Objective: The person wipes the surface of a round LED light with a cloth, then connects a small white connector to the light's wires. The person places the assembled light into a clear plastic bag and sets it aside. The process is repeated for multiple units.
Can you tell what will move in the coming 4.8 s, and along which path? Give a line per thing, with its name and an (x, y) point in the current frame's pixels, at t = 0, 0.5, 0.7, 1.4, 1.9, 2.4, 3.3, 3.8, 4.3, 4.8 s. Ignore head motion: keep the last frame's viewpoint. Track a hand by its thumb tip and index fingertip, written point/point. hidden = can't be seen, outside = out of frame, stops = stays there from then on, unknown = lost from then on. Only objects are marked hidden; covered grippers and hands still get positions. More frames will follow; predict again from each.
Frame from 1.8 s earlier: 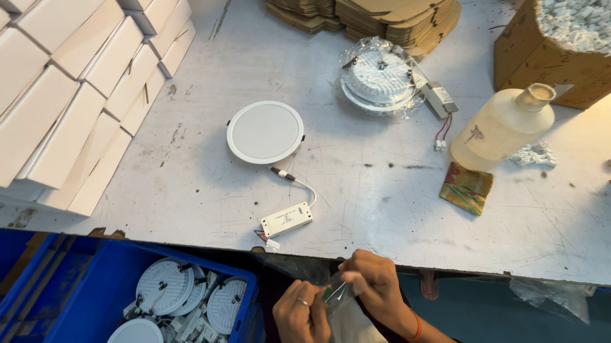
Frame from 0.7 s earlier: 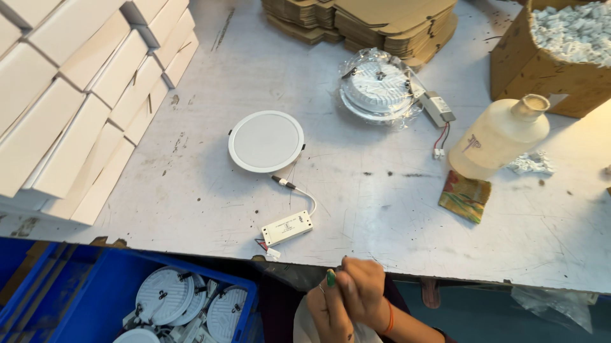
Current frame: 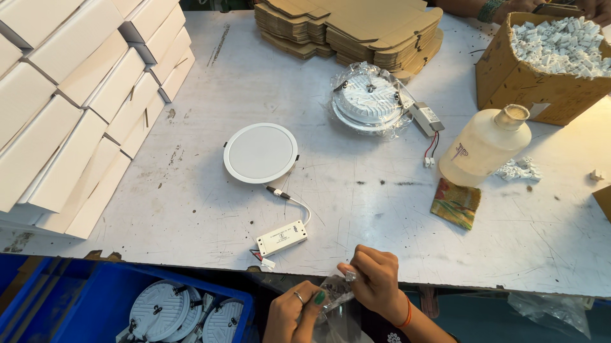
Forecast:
round white LED light with wired driver: (261, 153) (261, 153) (261, 153) (261, 153) (262, 150) (321, 159) (331, 195) (324, 176) (320, 168) (328, 167)
clear plastic bag: (337, 305) (320, 311) (315, 319) (264, 315) (150, 304) (184, 216) (315, 152) (312, 156) (321, 160) (332, 170)
left hand: (321, 295)/(320, 304) (327, 300)/(306, 309) (309, 318)/(288, 324) (198, 342)/(212, 311) (137, 338)/(123, 326) (183, 222)/(151, 195) (281, 167)/(310, 152) (309, 214)/(331, 177) (342, 173)/(351, 126) (359, 220)/(379, 196)
right hand: (337, 262)/(361, 275) (325, 294)/(338, 290) (329, 302)/(343, 301) (310, 307)/(283, 259) (279, 176)/(264, 149) (337, 163)/(345, 135) (350, 172)/(337, 156) (352, 161)/(353, 154) (339, 177)/(344, 154) (350, 167)/(351, 155)

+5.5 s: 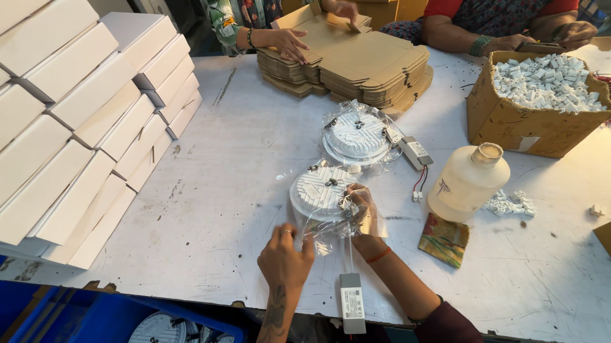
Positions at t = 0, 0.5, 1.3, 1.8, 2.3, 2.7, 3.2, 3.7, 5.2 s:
round white LED light with wired driver: (325, 194) (318, 197) (279, 210) (275, 209) (312, 211) (310, 224) (308, 238) (303, 239) (310, 236)
clear plastic bag: (331, 208) (327, 210) (290, 215) (275, 210) (311, 208) (308, 214) (307, 226) stops
left hand: (305, 232)/(293, 230) (319, 259)/(310, 260) (279, 230)/(284, 226) (292, 230)/(300, 233) (300, 252)/(279, 219) (312, 230)/(282, 193) (297, 240)/(282, 201) (296, 231)/(258, 183) (308, 213)/(290, 193)
right hand: (352, 191)/(348, 187) (347, 193)/(344, 189) (305, 232)/(302, 207) (311, 240)/(314, 187) (344, 186)/(345, 189) (320, 185)/(312, 171) (328, 179)/(327, 154) (325, 175)/(317, 182) (301, 170)/(310, 154)

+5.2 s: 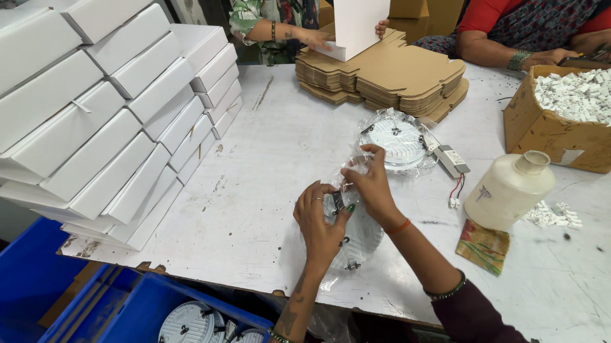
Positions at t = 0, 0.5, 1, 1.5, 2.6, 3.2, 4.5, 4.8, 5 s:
round white LED light with wired driver: (349, 233) (342, 232) (344, 234) (354, 233) (301, 163) stops
clear plastic bag: (344, 224) (340, 227) (344, 227) (355, 228) (303, 168) stops
round white LED light with wired driver: hidden hidden hidden hidden hidden outside hidden hidden (195, 211)
left hand: (351, 210)/(335, 191) (340, 212)/(334, 193) (344, 218)/(337, 204) (349, 240)/(338, 202) (297, 248)/(295, 223) outside unknown
right hand: (345, 170)/(355, 155) (349, 200)/(345, 203) (345, 216)/(348, 207) (354, 226)/(370, 215) (387, 230)/(381, 221) (394, 223)/(394, 215) (482, 220)/(561, 192) (473, 208)/(559, 177) (482, 209)/(567, 176)

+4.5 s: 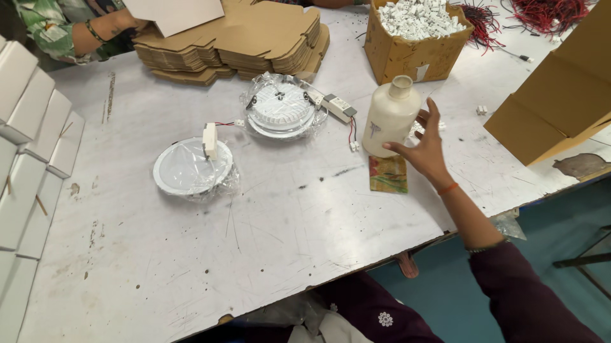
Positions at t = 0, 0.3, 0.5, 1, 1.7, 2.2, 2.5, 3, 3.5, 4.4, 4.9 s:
round white LED light with wired driver: hidden hidden (79, 276) (269, 221) (274, 217) (282, 214) (281, 209) stops
off-white plastic bottle: (390, 118) (396, 114) (405, 115) (443, 142) (444, 140) (466, 133) stops
folded yellow-green patterned cloth: (389, 174) (389, 174) (389, 174) (389, 174) (389, 174) (389, 174) (389, 174) (390, 172) (293, 197) (297, 167) (290, 170)
right hand: (384, 147)/(429, 100) (375, 140)/(425, 88) (382, 137)/(430, 85) (434, 167)/(422, 131) (444, 157)/(415, 137) (445, 149)/(495, 103) (424, 158)/(423, 141) (381, 161)/(380, 154) (299, 224)/(284, 206) (317, 192)/(288, 173) (309, 195)/(280, 177)

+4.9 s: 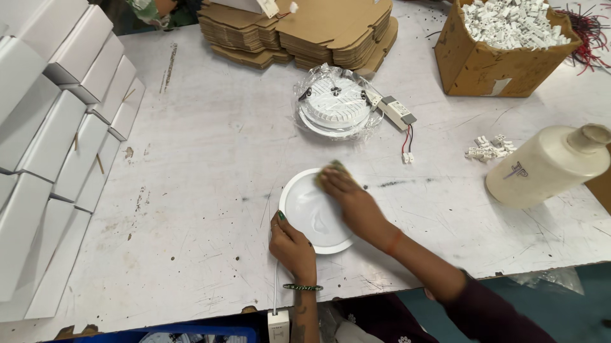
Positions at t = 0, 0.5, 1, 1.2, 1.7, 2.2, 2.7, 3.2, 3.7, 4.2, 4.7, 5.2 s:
round white LED light with wired driver: (319, 211) (323, 210) (329, 215) (326, 215) (325, 217) (326, 217) (328, 218) (324, 219) (322, 219) (320, 224) (327, 219) (319, 210)
folded yellow-green patterned cloth: (332, 175) (309, 174) (356, 198) (321, 207) (343, 210) (353, 191) (346, 244) (300, 186) (359, 214) (356, 191) (305, 215) (411, 210)
left hand: (281, 217)/(283, 212) (283, 214)/(291, 213) (286, 217)/(293, 212) (283, 214)/(295, 222) (282, 215)/(291, 216) (283, 216)/(289, 213) (277, 217)/(294, 228) (275, 215)/(289, 230) (276, 218)/(288, 224) (277, 219)/(280, 215) (267, 216)/(287, 223) (290, 221)/(283, 212)
right hand: (346, 203)/(320, 180) (332, 199)/(299, 181) (373, 224)/(344, 209) (345, 227)/(310, 220) (362, 233)/(328, 223) (373, 210)/(341, 199) (356, 265)/(330, 256) (327, 203)/(292, 197) (375, 246)/(347, 217) (368, 214)/(345, 191) (319, 238)/(290, 233) (434, 220)/(419, 202)

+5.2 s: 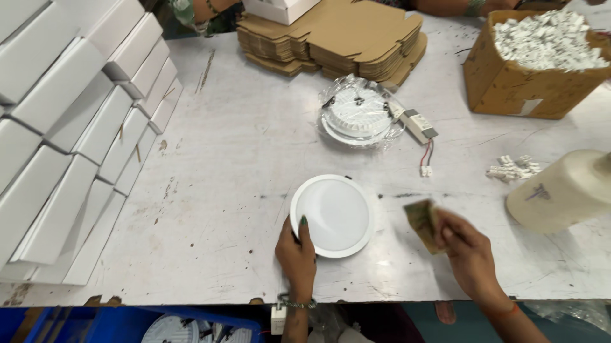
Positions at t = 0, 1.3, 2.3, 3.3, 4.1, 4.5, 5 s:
round white LED light with wired driver: (331, 215) (315, 193) (316, 223) (312, 208) (320, 205) stops
folded yellow-green patterned cloth: (424, 225) (413, 228) (346, 206) (425, 213) (429, 209) stops
left hand: (303, 223)/(297, 214) (289, 206)/(292, 201) (299, 218)/(288, 215) (332, 234)/(343, 204) outside outside/(337, 335) outside
right hand: (447, 237)/(433, 218) (432, 224)/(420, 208) (363, 231)/(340, 212) (439, 216)/(455, 188) (359, 322)/(347, 312) (333, 313)/(330, 305) (301, 311)/(302, 302)

